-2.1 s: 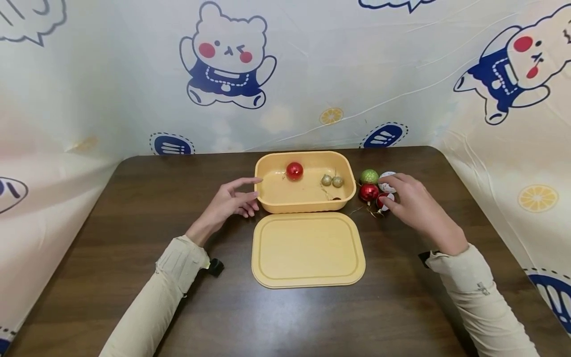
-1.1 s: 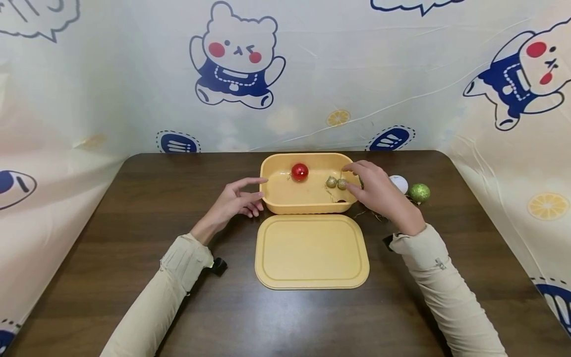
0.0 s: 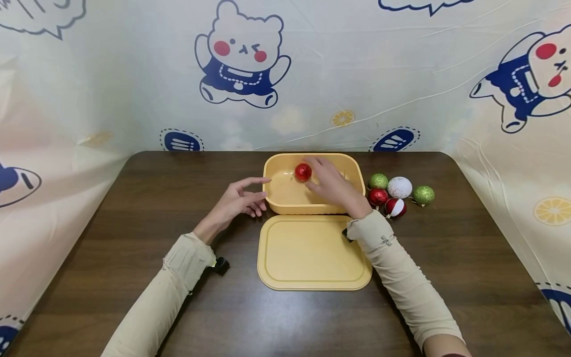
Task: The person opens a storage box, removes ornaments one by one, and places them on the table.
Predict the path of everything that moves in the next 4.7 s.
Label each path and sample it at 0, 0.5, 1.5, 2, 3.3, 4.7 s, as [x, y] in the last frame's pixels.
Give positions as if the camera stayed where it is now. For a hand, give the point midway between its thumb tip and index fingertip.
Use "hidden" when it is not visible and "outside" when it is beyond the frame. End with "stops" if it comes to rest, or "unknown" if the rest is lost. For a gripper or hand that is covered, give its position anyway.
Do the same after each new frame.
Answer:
large shiny red ball ornament: [303, 173] [303, 175] [309, 182] [309, 181] [309, 173] [324, 176]
right hand: [296, 171] [293, 177] [293, 183] [293, 181] [296, 173] [311, 175]

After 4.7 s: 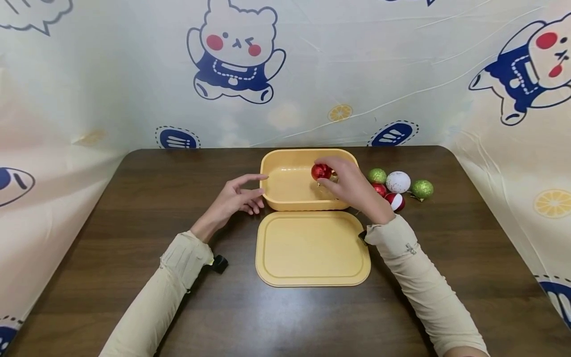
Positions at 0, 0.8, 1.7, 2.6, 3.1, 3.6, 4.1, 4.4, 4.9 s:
large shiny red ball ornament: [321, 173] [334, 177] [359, 181] [387, 180] [410, 185] [418, 195] [415, 200] [412, 201] [411, 205]
right hand: [308, 172] [320, 178] [347, 183] [377, 181] [399, 186] [408, 196] [406, 201] [404, 200] [406, 195]

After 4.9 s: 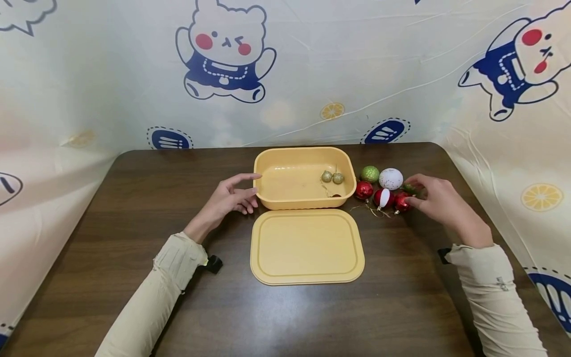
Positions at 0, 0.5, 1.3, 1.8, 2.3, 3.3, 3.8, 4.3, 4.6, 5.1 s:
small gold ball ornament: [327, 177] [327, 177] [327, 177] [327, 177] [327, 177] [324, 179] [323, 177] [323, 168] [325, 163] [326, 162]
right hand: [398, 192] [397, 188] [374, 179] [342, 173] [315, 173] [312, 183] [310, 177] [315, 165] [317, 162] [319, 161]

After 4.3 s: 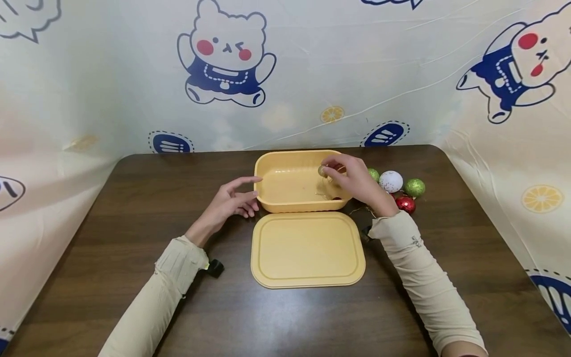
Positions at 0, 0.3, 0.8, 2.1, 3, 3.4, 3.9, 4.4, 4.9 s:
small gold ball ornament: [323, 171] [325, 166] [326, 164] [342, 167] [360, 184] [374, 185] [373, 203] [368, 213] [367, 214]
right hand: [315, 168] [317, 165] [319, 163] [331, 169] [350, 184] [367, 185] [365, 203] [359, 214] [358, 215]

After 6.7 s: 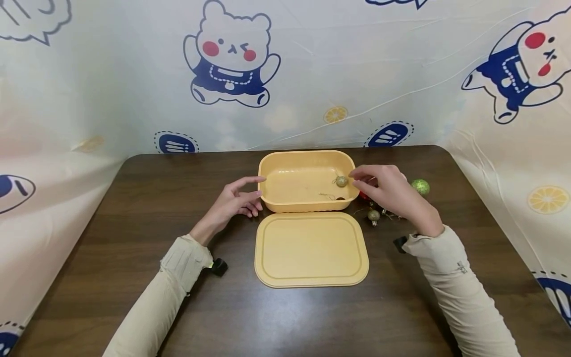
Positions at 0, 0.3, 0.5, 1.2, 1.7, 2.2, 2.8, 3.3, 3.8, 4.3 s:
small dark red ball ornament: [340, 198] [340, 198] [340, 198] [330, 199] [324, 200] [318, 199] [318, 188] [319, 178] [322, 173] [331, 175]
right hand: [343, 181] [328, 179] [322, 178] [315, 194] [312, 200] [309, 200] [310, 187] [312, 177] [314, 172] [322, 175]

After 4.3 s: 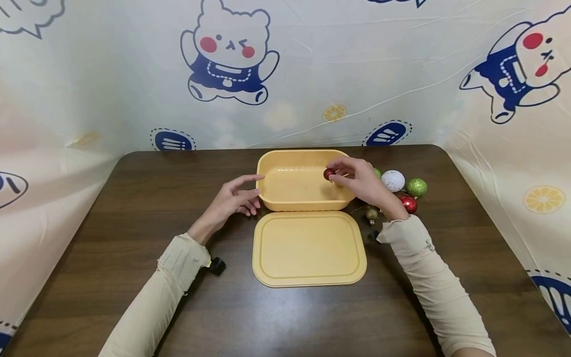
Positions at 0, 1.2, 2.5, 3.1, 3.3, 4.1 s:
small dark red ball ornament: [329, 174] [354, 181] [378, 190] [381, 204] [382, 208] [384, 215]
right hand: [320, 174] [345, 182] [370, 191] [373, 206] [374, 210] [376, 217]

